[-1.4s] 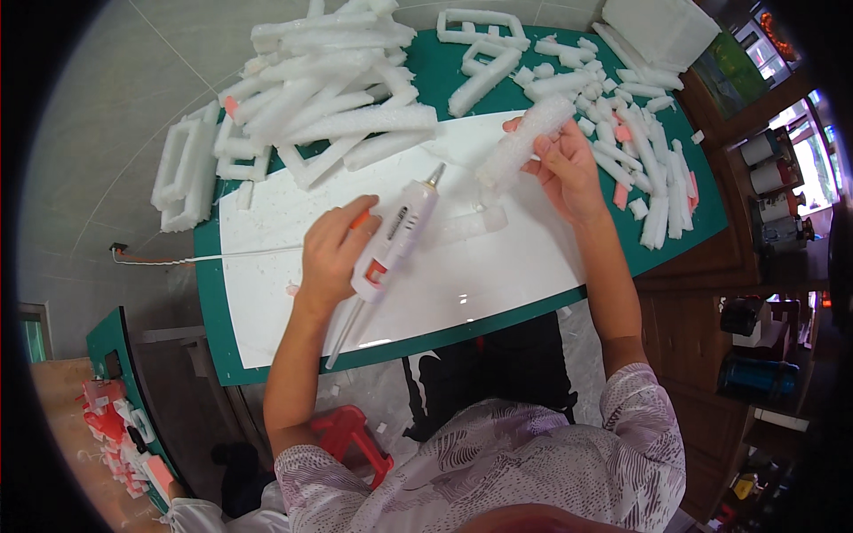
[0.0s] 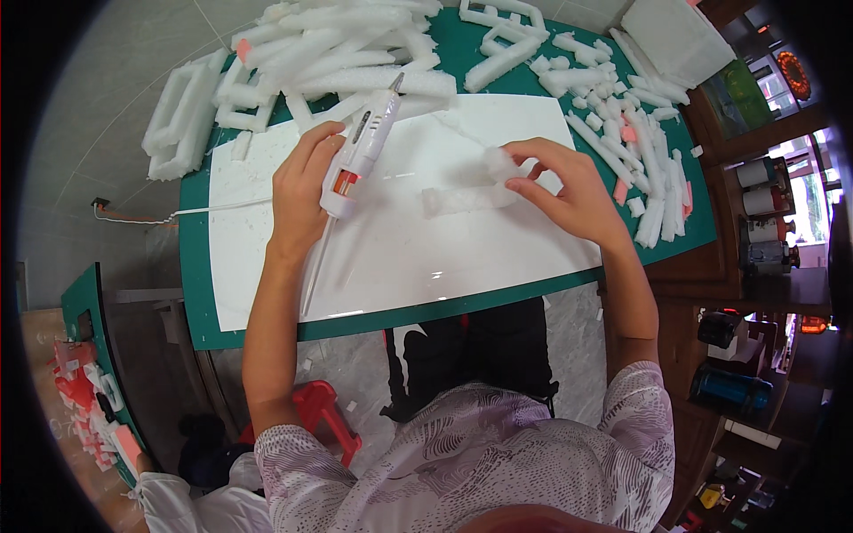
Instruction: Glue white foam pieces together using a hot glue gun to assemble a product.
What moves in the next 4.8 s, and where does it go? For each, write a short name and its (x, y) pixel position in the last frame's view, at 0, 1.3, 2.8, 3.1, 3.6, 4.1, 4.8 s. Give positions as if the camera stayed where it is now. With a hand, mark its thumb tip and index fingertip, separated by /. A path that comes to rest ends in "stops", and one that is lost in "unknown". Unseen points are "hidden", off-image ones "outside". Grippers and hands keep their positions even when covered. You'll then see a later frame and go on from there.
white hot glue gun: (360, 151) (413, 212) (358, 161) (366, 153) (368, 153) (318, 193) (305, 211)
long white foam strip: (498, 165) (494, 152) (459, 186) (460, 189) (458, 191) (464, 187) (464, 187)
left hand: (348, 169)/(341, 141) (386, 222)/(383, 191) (355, 172)/(341, 148) (353, 170)/(346, 144) (355, 171)/(350, 145) (302, 213)/(297, 185) (269, 241)/(277, 208)
right hand: (513, 180)/(506, 150) (514, 163)/(503, 141) (478, 193)/(465, 170) (478, 196)/(464, 173) (472, 199)/(462, 175) (517, 178)/(508, 151) (520, 163)/(502, 157)

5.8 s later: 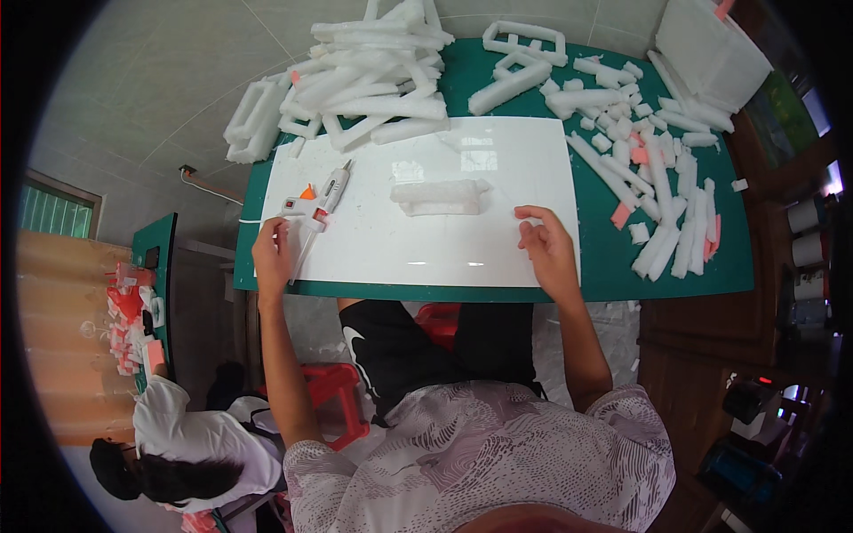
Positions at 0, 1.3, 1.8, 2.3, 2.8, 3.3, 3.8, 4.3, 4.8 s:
left hand: (283, 226)/(284, 221) (417, 220)/(410, 178) (416, 212)/(412, 178) (409, 196)/(407, 184) (405, 199)/(403, 187) (408, 198)/(405, 188) (408, 196)/(404, 187) (411, 207)/(404, 186) (411, 190)/(411, 179)
right hand: (519, 223)/(516, 211) (477, 192)/(485, 177) (480, 194)/(485, 181) (471, 198)/(476, 185) (469, 199)/(479, 180) (471, 201)/(487, 181) (471, 199)/(483, 180) (477, 204)/(490, 183) (496, 190)/(497, 175)

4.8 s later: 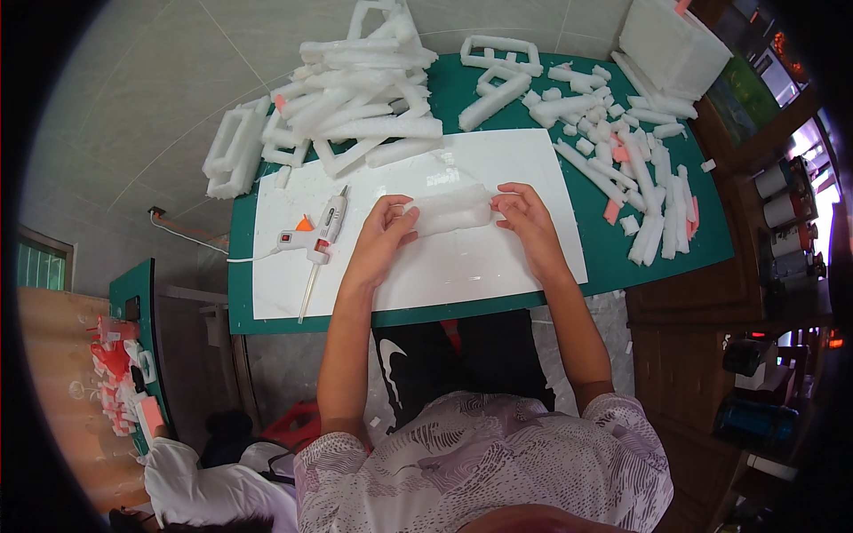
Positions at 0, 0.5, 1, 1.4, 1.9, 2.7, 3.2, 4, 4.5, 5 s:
long white foam strip: (450, 204) (448, 206) (428, 218) (415, 227) (402, 223) (417, 225) (418, 224) (444, 219) (425, 213) (380, 199)
U-shaped white foam piece: (453, 223) (450, 224) (432, 232) (421, 240) (406, 235) (421, 238) (422, 238) (449, 235) (427, 229) (391, 223)
small white foam cube: hidden hidden hidden (470, 204) (466, 205) (460, 208) (477, 194) (502, 173) (482, 171) (480, 170)
left hand: (416, 211)/(412, 199) (427, 237)/(412, 202) (414, 245)/(403, 211) (406, 250)/(395, 217) (397, 244)/(383, 209) (405, 249)/(396, 216) (407, 247)/(396, 213) (422, 246)/(414, 215) (408, 238)/(392, 206) (374, 231)/(352, 194)
right hand: (499, 202)/(496, 188) (498, 211)/(476, 185) (475, 199)/(470, 193) (466, 211)/(454, 204) (445, 210)/(440, 209) (464, 215)/(452, 213) (457, 210)/(453, 209) (482, 178)/(478, 183) (472, 175)/(466, 170) (465, 172)/(463, 175)

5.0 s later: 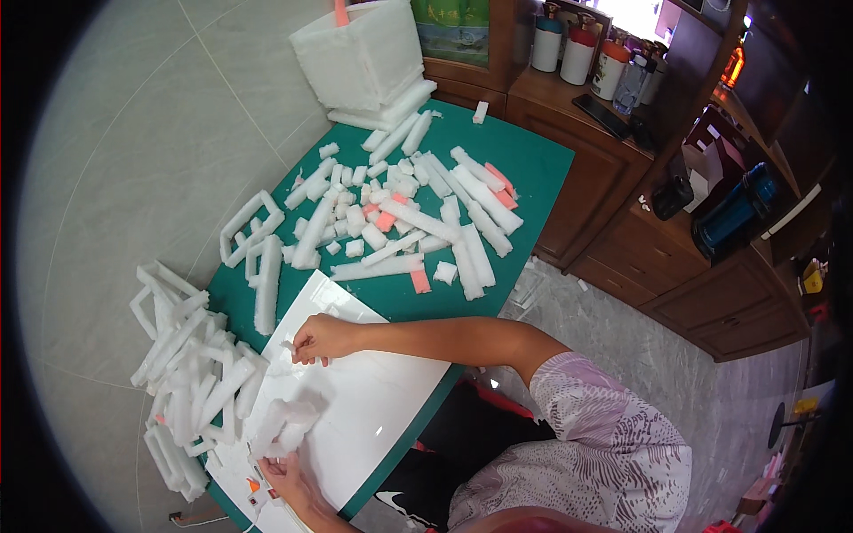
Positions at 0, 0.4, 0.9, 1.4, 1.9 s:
long white foam strip: (273, 424) (274, 416) (225, 446) (141, 436) (127, 450)
U-shaped white foam piece: (296, 432) (301, 423) (257, 449) (162, 430) (146, 447)
left hand: (290, 450)/(256, 435) (288, 456)/(260, 444) (256, 476)/(234, 467) (168, 460)/(162, 458) (145, 467)/(143, 476)
right hand: (295, 362)/(298, 362) (305, 352)/(308, 353) (308, 338)/(308, 340) (308, 338)/(310, 342) (305, 330)/(306, 337)

